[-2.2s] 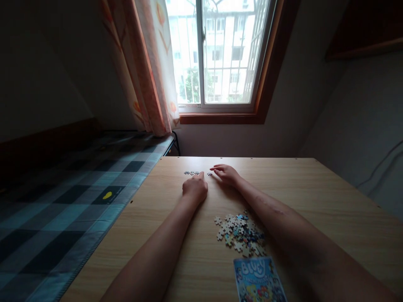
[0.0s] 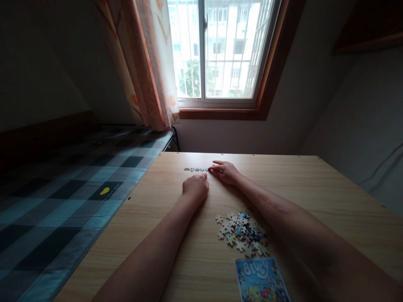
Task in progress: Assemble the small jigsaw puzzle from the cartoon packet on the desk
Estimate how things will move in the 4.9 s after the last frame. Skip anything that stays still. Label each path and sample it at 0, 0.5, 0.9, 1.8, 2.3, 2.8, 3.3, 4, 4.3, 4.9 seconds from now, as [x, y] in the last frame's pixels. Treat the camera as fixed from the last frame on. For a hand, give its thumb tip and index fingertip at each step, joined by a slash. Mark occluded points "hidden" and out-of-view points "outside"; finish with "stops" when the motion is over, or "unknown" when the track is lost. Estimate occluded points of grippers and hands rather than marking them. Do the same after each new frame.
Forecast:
left hand: [206, 179]/[205, 181] [206, 179]/[205, 181] [206, 179]/[205, 181] [206, 179]/[205, 181] [206, 178]/[206, 180] [206, 179]/[205, 181] [206, 179]/[206, 181] [204, 180]/[205, 180] [204, 180]/[204, 179] [214, 198]/[215, 196]
right hand: [212, 171]/[208, 169] [214, 170]/[211, 171] [213, 170]/[209, 168] [211, 172]/[207, 168] [212, 170]/[209, 169] [212, 171]/[208, 169] [213, 170]/[209, 167] [246, 171]/[242, 170] [266, 185]/[262, 182] [263, 201]/[256, 198]

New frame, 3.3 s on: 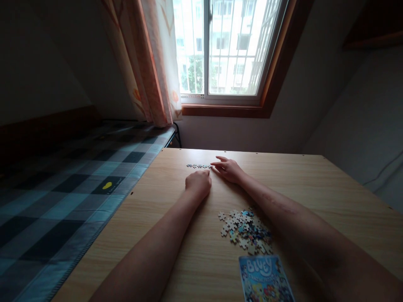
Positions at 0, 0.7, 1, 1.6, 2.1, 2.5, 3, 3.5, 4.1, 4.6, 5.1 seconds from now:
left hand: [208, 176]/[208, 178] [207, 177]/[207, 176] [207, 177]/[206, 175] [217, 195]/[217, 193] [223, 207]/[228, 205] [220, 206]/[231, 207] [228, 211]/[235, 210] [233, 208]/[237, 209] [228, 207]/[233, 205] [237, 216]/[241, 212] [237, 218]/[241, 214]
right hand: [216, 167]/[211, 164] [249, 168]/[245, 168] [270, 183]/[266, 180] [267, 199]/[259, 196] [265, 208]/[254, 207] [262, 212]/[250, 209] [256, 207]/[245, 203] [264, 196]/[252, 204] [266, 202]/[250, 204] [251, 216]/[241, 208] [251, 216]/[245, 214]

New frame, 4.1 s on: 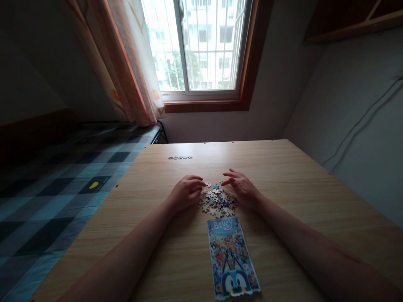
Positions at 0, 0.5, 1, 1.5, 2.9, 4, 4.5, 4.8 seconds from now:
small jigsaw piece: hidden hidden hidden hidden [225, 192] [218, 190] [186, 175] [181, 174]
left hand: [201, 189]/[207, 187] [209, 195]/[213, 192] [208, 196]/[213, 193] [207, 195]/[210, 193] [205, 190]/[209, 187] [216, 191]/[218, 191] [184, 176]/[187, 177] [182, 177]/[182, 181]
right hand: [229, 180]/[221, 185] [221, 193]/[213, 188] [221, 194]/[217, 193] [231, 181]/[230, 183] [227, 196]/[225, 193] [221, 189]/[221, 190] [239, 170]/[235, 167] [236, 175]/[231, 174]

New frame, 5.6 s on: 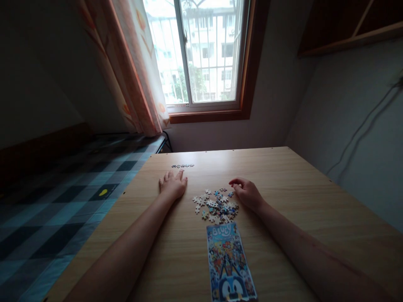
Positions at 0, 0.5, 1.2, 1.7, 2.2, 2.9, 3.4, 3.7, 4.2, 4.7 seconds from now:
small jigsaw piece: [183, 171] [187, 168] [187, 169] [190, 169] [187, 168] [191, 169] stops
left hand: [185, 177]/[181, 171] [189, 175]/[187, 171] [189, 176]/[187, 170] [193, 175]/[191, 171] [191, 175]/[188, 170] [196, 176]/[192, 170] unknown

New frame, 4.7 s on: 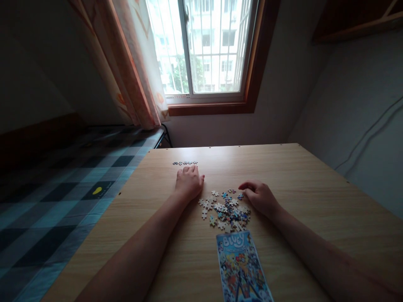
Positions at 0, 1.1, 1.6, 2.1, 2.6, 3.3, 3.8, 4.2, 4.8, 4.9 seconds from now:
small jigsaw piece: hidden hidden hidden hidden hidden [222, 185] [202, 179] [187, 173] stops
right hand: [247, 191]/[239, 190] [246, 190]/[239, 191] [246, 190]/[239, 191] [246, 191]/[238, 189] [246, 193]/[243, 193] [240, 185]/[234, 182] [243, 186]/[237, 184] stops

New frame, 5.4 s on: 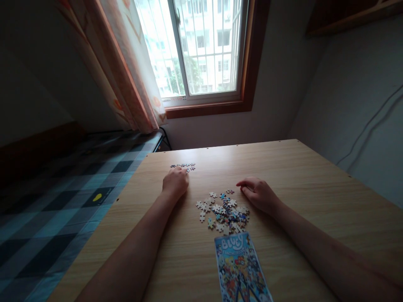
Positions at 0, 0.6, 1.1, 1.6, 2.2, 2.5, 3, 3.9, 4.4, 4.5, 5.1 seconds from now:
left hand: [187, 174]/[187, 173] [187, 173]/[189, 172] [185, 175]/[190, 174] [184, 173]/[189, 169] [184, 177]/[190, 175] [184, 177]/[190, 174] [189, 174]/[190, 168] [199, 176]/[194, 169] stops

